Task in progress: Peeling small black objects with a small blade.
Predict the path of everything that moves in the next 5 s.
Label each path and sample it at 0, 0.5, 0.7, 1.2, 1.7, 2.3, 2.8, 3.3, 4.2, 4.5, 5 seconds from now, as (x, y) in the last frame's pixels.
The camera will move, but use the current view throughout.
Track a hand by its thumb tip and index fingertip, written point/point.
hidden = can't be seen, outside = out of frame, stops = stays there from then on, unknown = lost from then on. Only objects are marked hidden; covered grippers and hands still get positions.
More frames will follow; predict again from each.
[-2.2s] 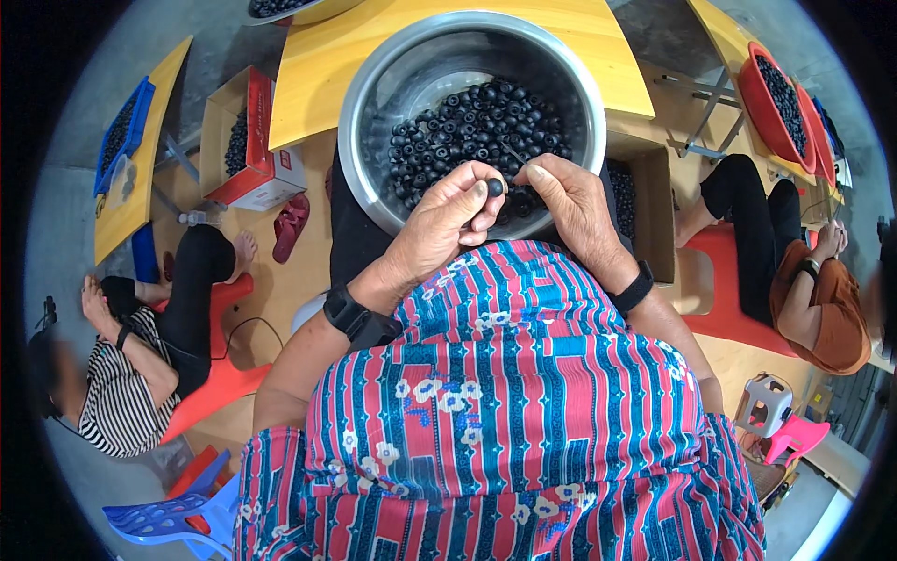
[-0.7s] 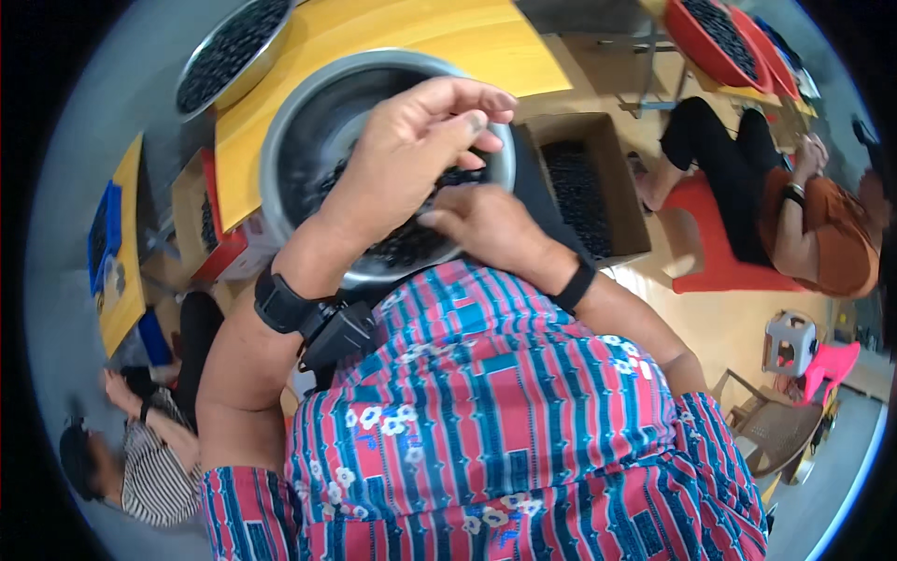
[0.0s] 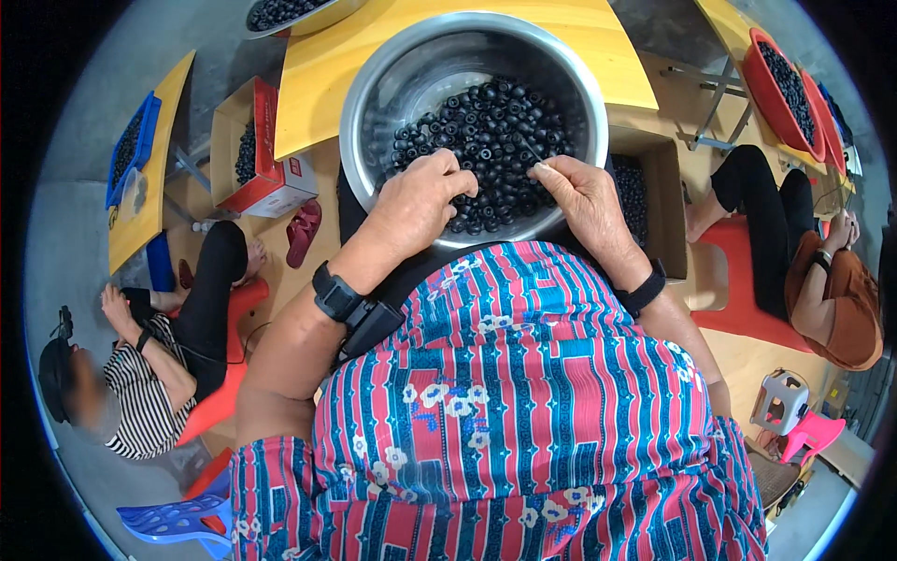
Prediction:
small yellow-handled knife: (540, 163) (536, 164) (542, 160) (544, 179) (538, 185) (521, 193) (519, 194) (518, 190) (518, 192) (519, 192) (531, 167)
small black bead: hidden hidden (455, 176) (502, 185) (516, 194) (493, 184) stops
left hand: (451, 210)/(467, 192) (451, 202)/(460, 188) (455, 189)/(459, 167) (482, 169)/(499, 176) (500, 187)/(513, 201) (483, 177)/(500, 189) (485, 181)/(499, 193) (483, 179)/(501, 182) (482, 179)/(499, 181) (485, 182)/(502, 184) (481, 172)/(503, 186)
right hand: (540, 170)/(538, 175) (537, 173)/(542, 180) (540, 172)/(544, 174) (517, 201)/(518, 174) (511, 205)/(516, 176) (512, 206)/(527, 196) (509, 209)/(528, 197) (509, 201)/(529, 196) (509, 207)/(527, 198) (508, 206)/(528, 199) (528, 177)/(540, 181)

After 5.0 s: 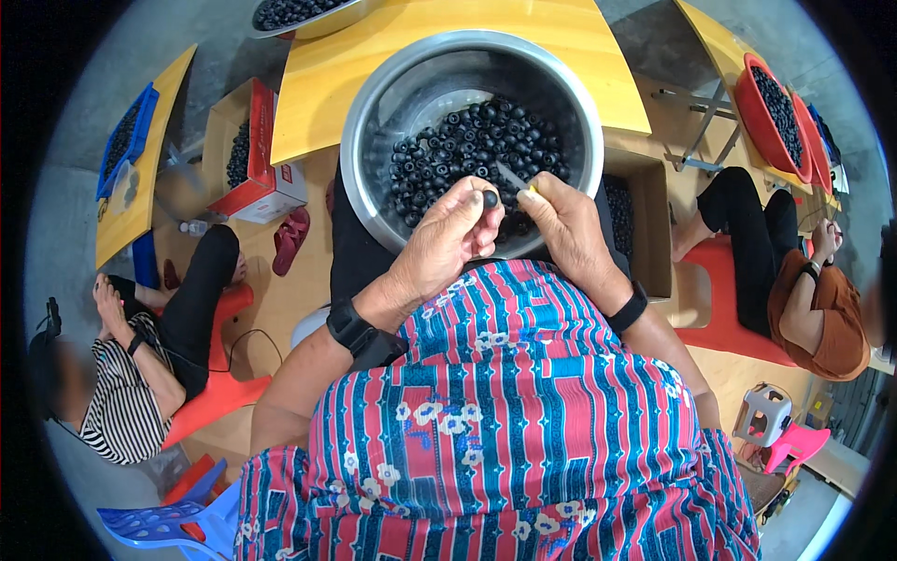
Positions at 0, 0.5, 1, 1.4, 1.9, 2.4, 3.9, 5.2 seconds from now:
small yellow-handled knife: (526, 187) (532, 193) (540, 191) (537, 204) (540, 213) (542, 199) (541, 195) (515, 212)
left hand: (478, 190)/(498, 204) (494, 201)/(509, 216) (483, 197)/(504, 211) (487, 198)/(505, 212) (490, 202)/(506, 215) (491, 208)/(504, 202) (483, 198)/(499, 206) (482, 198)/(500, 207)
right hand: (523, 196)/(534, 201) (506, 214)/(519, 216) (514, 208)/(522, 199) (508, 219)/(511, 187) (512, 222)/(514, 195) (511, 216)/(513, 190) (519, 215)/(519, 197) (507, 224)/(526, 215)

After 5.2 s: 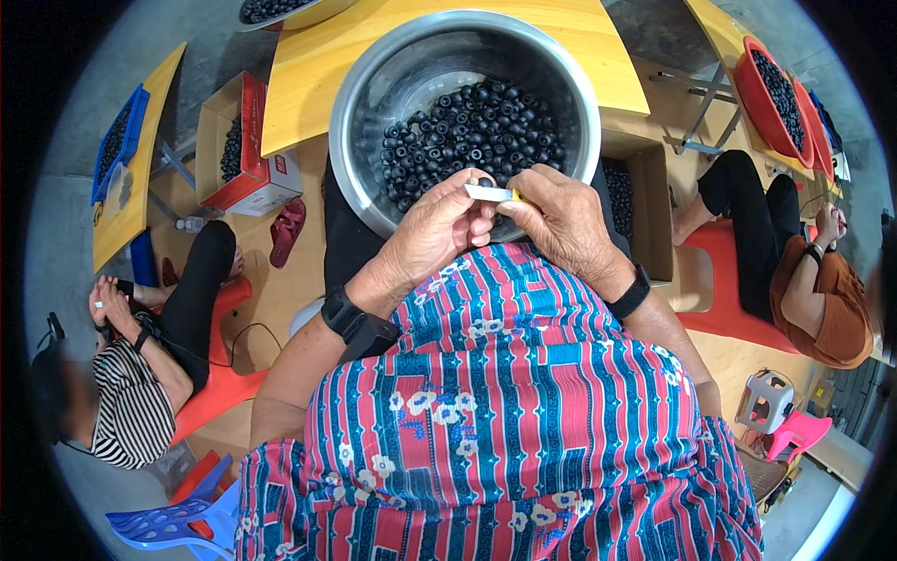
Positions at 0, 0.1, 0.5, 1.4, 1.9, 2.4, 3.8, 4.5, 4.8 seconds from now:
small yellow-handled knife: (510, 195) (510, 194) (524, 165) (503, 209) (545, 168) (551, 166) (524, 189) (515, 191) (509, 197)
small black bead: hidden hidden hidden hidden hidden hidden (508, 196) (478, 182) (480, 183)
left hand: (475, 181)/(494, 190) (473, 181)/(493, 187) (469, 178)/(489, 188) (458, 178)/(480, 181) (414, 143)/(446, 148) (437, 199)/(443, 174) (495, 192)/(501, 196) (467, 175)/(488, 183) (471, 181)/(487, 192)
right hand: (502, 207)/(521, 198) (501, 205)/(519, 197) (521, 175)/(532, 180) (504, 217)/(479, 179) (521, 184)/(521, 148) (526, 179)/(526, 147) (498, 215)/(492, 186) (511, 201)/(516, 193) (500, 212)/(512, 200)

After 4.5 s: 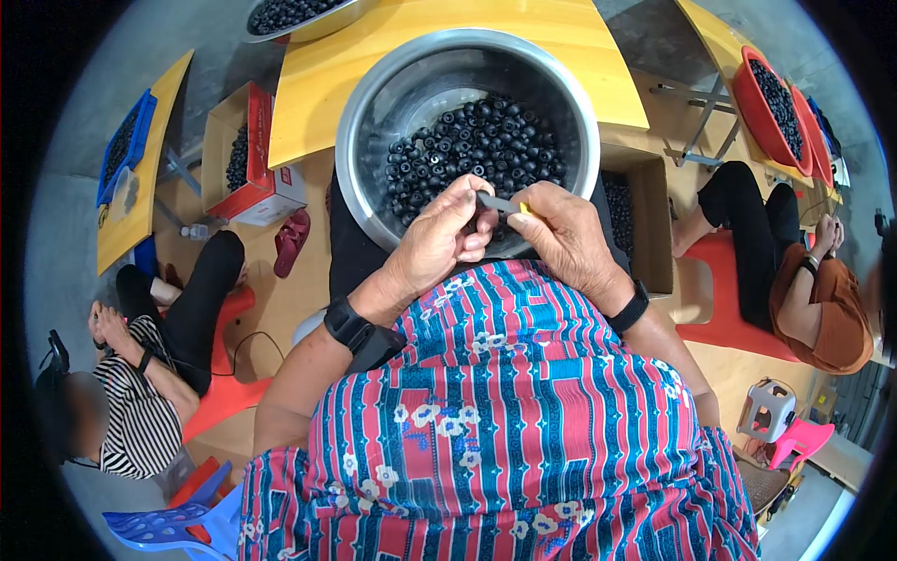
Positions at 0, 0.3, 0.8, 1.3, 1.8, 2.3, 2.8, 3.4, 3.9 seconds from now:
small yellow-handled knife: (519, 208) (512, 213) (512, 211) (511, 209) (528, 179) (525, 188) (526, 196) (509, 215) (513, 206)
small black bead: (482, 198) (484, 199) (486, 200) (486, 199) (482, 200) (495, 204) (501, 216) (487, 204) (487, 209)
left hand: (471, 191)/(492, 199) (475, 197)/(491, 208) (477, 200)/(495, 211) (477, 199)/(493, 209) (474, 190)/(490, 205) (487, 198)/(502, 208) (492, 207)/(508, 220) (477, 198)/(492, 214) (478, 201)/(496, 215)
right hand: (514, 217)/(519, 210) (503, 228)/(516, 216) (501, 225)/(516, 213) (503, 221)/(516, 215) (523, 192)/(536, 196) (506, 203)/(518, 207) (503, 211)/(517, 217) (503, 230)/(523, 220) (508, 214)/(525, 211)

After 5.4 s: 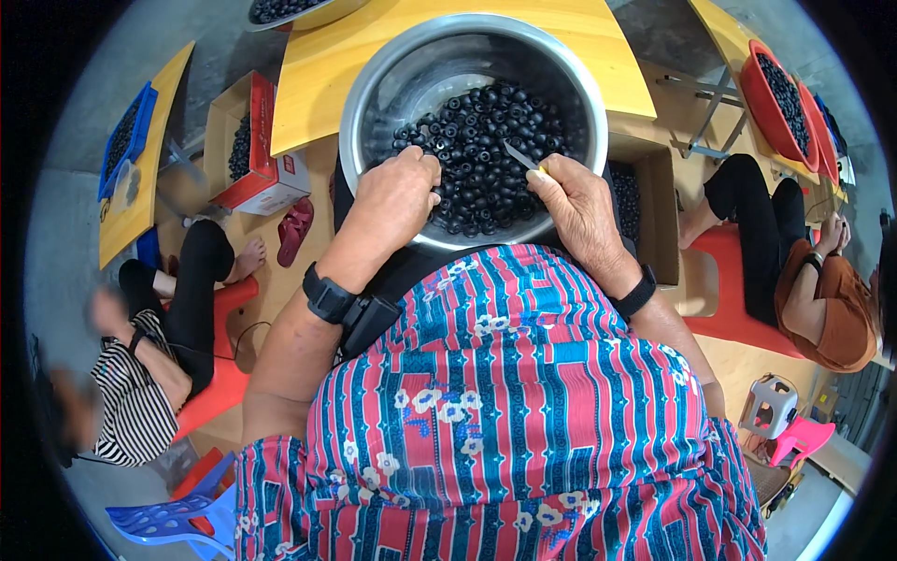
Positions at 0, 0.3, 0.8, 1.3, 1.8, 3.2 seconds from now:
small yellow-handled knife: (535, 167) (540, 165) (538, 180) (536, 188) (536, 187) (513, 199)
small black bead: hidden (455, 183) (499, 187) (509, 195) (507, 196) (492, 189)
left hand: (431, 198)/(431, 181) (453, 191)/(446, 174) (499, 198)/(497, 176) (507, 199)/(502, 191) (500, 202)/(507, 198) (482, 183)/(497, 194)
right hand: (533, 176)/(542, 185) (529, 180)/(537, 186) (517, 195)/(517, 194) (509, 212)/(519, 202) (511, 214)/(507, 187) (508, 212)/(522, 201)

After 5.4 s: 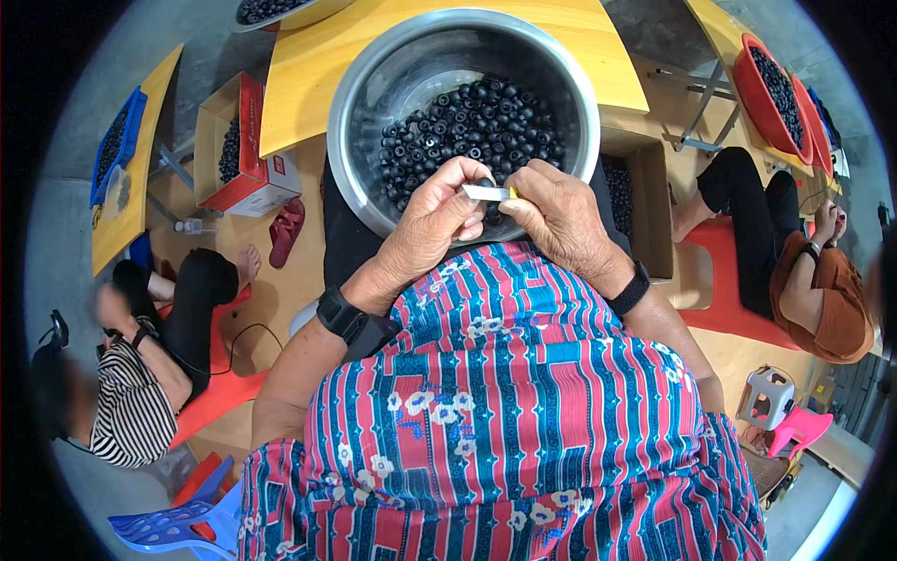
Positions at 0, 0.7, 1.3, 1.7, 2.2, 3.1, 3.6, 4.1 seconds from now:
small yellow-handled knife: (507, 194) (522, 163) (509, 191) (508, 191) (527, 166) (523, 178) (525, 179) (506, 200)
right hand: (500, 208)/(519, 197) (524, 172)/(529, 178) (506, 200)/(516, 200) (503, 203)/(517, 200) (515, 181)/(522, 183) (502, 204)/(506, 183) (503, 207)/(506, 177) (499, 214)/(509, 197)

